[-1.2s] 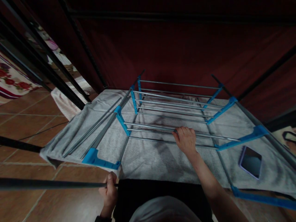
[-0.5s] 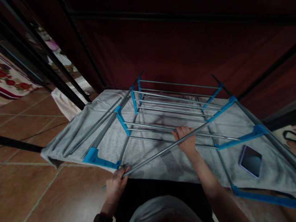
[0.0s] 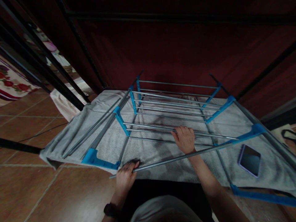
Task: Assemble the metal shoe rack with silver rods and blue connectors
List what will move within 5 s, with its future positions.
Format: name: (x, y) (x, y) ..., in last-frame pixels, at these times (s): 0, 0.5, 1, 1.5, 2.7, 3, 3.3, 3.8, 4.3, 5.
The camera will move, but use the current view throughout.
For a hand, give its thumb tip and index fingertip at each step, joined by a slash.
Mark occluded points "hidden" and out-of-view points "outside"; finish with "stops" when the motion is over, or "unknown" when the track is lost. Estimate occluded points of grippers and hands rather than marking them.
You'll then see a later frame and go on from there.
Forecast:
silver metal rod: (173, 160) (173, 152) (180, 150) (175, 140) (176, 141) (174, 142) (174, 141) (175, 140) (176, 140) (179, 140)
left hand: (133, 169)/(137, 165) (139, 160)/(140, 162) (144, 157)/(144, 160) (142, 154)/(142, 157) (145, 151)/(143, 155) (144, 150)/(142, 154) (143, 149)/(142, 152) (139, 147)/(137, 152) (141, 147)/(139, 149) (144, 143)/(142, 145)
right hand: (172, 132)/(175, 132) (173, 132)/(174, 130) (175, 132)/(173, 128) (177, 136)/(173, 126) (179, 145)/(174, 141) (178, 142)/(173, 138) (181, 140)/(174, 135) (180, 139)/(175, 137) (182, 139)/(176, 137) (185, 139)/(180, 136)

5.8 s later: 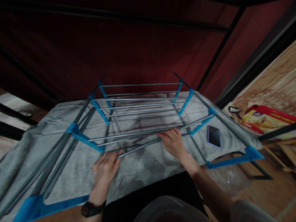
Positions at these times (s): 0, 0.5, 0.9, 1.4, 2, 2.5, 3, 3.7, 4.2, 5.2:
silver metal rod: (157, 139) (157, 139) (156, 136) (153, 132) (154, 132) (163, 130) (161, 128) (160, 123) stops
left hand: (121, 154)/(119, 158) (121, 152)/(118, 158) (118, 147)/(113, 155) (118, 137)/(112, 144) (124, 137)/(119, 143) (102, 157)/(93, 156) (89, 145)/(79, 139) (87, 138)/(82, 132) (85, 138)/(88, 134) (86, 138)/(91, 136)
right hand: (163, 137)/(157, 136) (163, 137)/(157, 135) (160, 137)/(154, 134) (148, 136)/(147, 132) (149, 136)/(148, 132) (150, 137)/(149, 133) (149, 132)/(149, 129) (149, 128)/(148, 125) stops

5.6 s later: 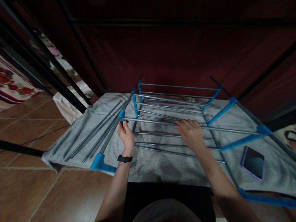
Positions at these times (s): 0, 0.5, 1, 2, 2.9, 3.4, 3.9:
silver metal rod: (190, 126) (181, 124) stops
left hand: (125, 122)/(126, 120) (128, 126)/(127, 122) (137, 139)/(132, 133) (186, 138)/(187, 136) (186, 144)/(190, 143) (185, 143)/(192, 141) (186, 143)/(191, 140)
right hand: (176, 127)/(175, 123) (187, 139)/(181, 131) (210, 148)/(208, 143) (219, 146)/(220, 145) (218, 147)/(221, 147) unknown

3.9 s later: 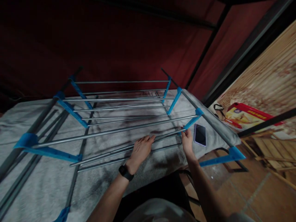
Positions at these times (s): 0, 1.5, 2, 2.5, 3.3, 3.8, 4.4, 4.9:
left hand: (150, 142)/(155, 137) (150, 143)/(155, 138) (137, 147)/(140, 141) (132, 151)/(137, 144) (74, 159)/(76, 155) (74, 159)/(76, 155) (74, 158)/(74, 154) (77, 156)/(74, 152)
right hand: (182, 132)/(182, 129) (180, 133)/(182, 128) (153, 147)/(148, 142) (110, 152)/(105, 151) (105, 152)/(105, 151) (104, 151)/(104, 151) (113, 149)/(115, 148) (115, 157)/(105, 152)

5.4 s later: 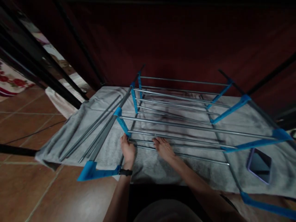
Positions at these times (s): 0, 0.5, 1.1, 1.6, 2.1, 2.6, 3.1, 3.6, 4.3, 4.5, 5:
left hand: (130, 143)/(130, 134) (130, 139)/(130, 134) (130, 139)/(130, 135) (130, 140)/(131, 135) (130, 139)/(130, 135) (131, 139)/(131, 136) (133, 136)/(131, 138) (132, 136)/(130, 140) (131, 137)/(131, 137) (131, 139)/(131, 134) (132, 151)/(129, 139)
right hand: (155, 145)/(152, 142) (154, 142)/(149, 139) (152, 142)/(150, 140) (152, 142)/(151, 142) (152, 142)/(150, 141) (162, 144)/(159, 139) (227, 158)/(231, 154) (225, 154)/(232, 146) (224, 155)/(233, 149) (210, 157)/(213, 150) (181, 158)/(178, 156)

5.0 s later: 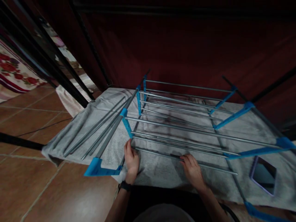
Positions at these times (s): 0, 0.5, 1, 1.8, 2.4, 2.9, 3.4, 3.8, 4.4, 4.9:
silver metal rod: (183, 158) (185, 152) (186, 149) (182, 138) (190, 141) (185, 137) (194, 137) (193, 136) (193, 136) (187, 134)
left hand: (133, 151)/(131, 140) (130, 140)/(122, 133) (130, 131)/(125, 125) (131, 133)/(124, 125) (166, 139)/(173, 133) (167, 137)/(176, 133) (166, 137)/(176, 132) (166, 137)/(175, 133) (165, 135)/(174, 131) (161, 134)/(167, 132)
right hand: (182, 162)/(179, 160) (189, 157)/(187, 153) (189, 153)/(186, 149) (189, 144)/(185, 141) (188, 141)/(185, 137) (216, 149)/(214, 145) (273, 150)/(254, 146) (256, 154)/(250, 147) (255, 152)/(250, 149) (241, 149)/(247, 147)

